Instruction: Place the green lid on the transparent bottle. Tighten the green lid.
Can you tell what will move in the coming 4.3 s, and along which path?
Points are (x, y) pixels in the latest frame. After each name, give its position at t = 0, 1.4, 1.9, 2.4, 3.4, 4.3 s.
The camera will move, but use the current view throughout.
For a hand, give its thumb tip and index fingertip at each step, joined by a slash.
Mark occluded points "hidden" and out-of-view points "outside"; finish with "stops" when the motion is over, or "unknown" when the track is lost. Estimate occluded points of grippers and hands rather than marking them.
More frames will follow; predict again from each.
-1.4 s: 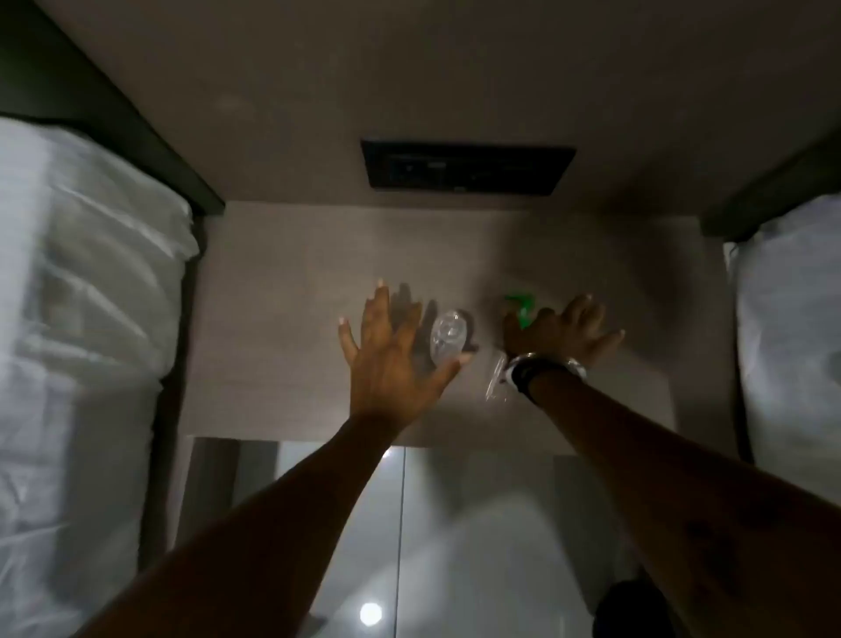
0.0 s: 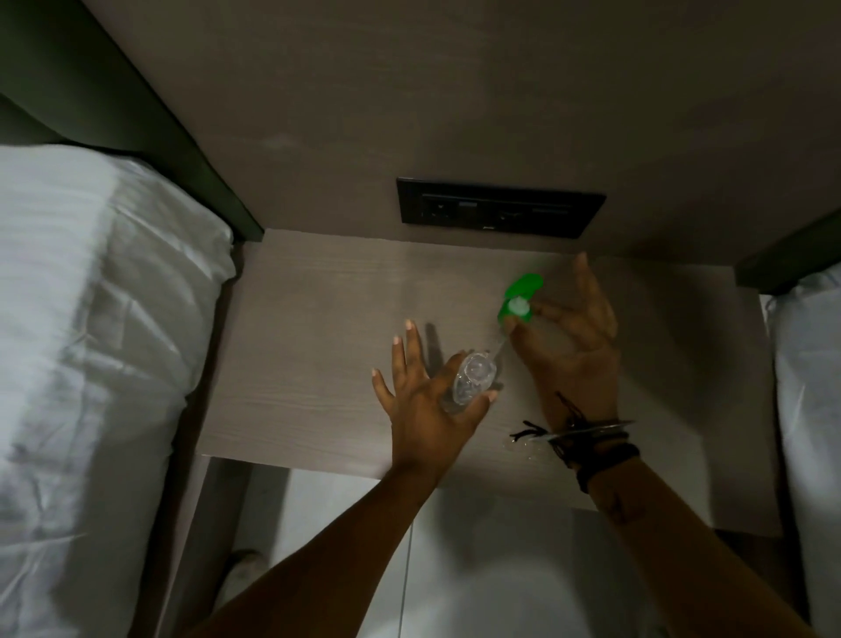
green pump lid: (520, 299) (487, 359) (485, 365) (476, 356) (482, 348) (483, 351)
small transparent bottle: (473, 378) (466, 377) (460, 379) (465, 369) (460, 365) (457, 366)
left hand: (495, 390)/(467, 350) (481, 387)/(473, 361) (483, 389)/(472, 352) (469, 394)/(465, 359) (476, 389)/(480, 342) (468, 394)/(477, 351)
right hand: (504, 324)/(521, 307) (445, 388)/(485, 344) (466, 382)/(473, 348) (451, 382)/(485, 343) (470, 371)/(479, 348) (473, 347)/(497, 369)

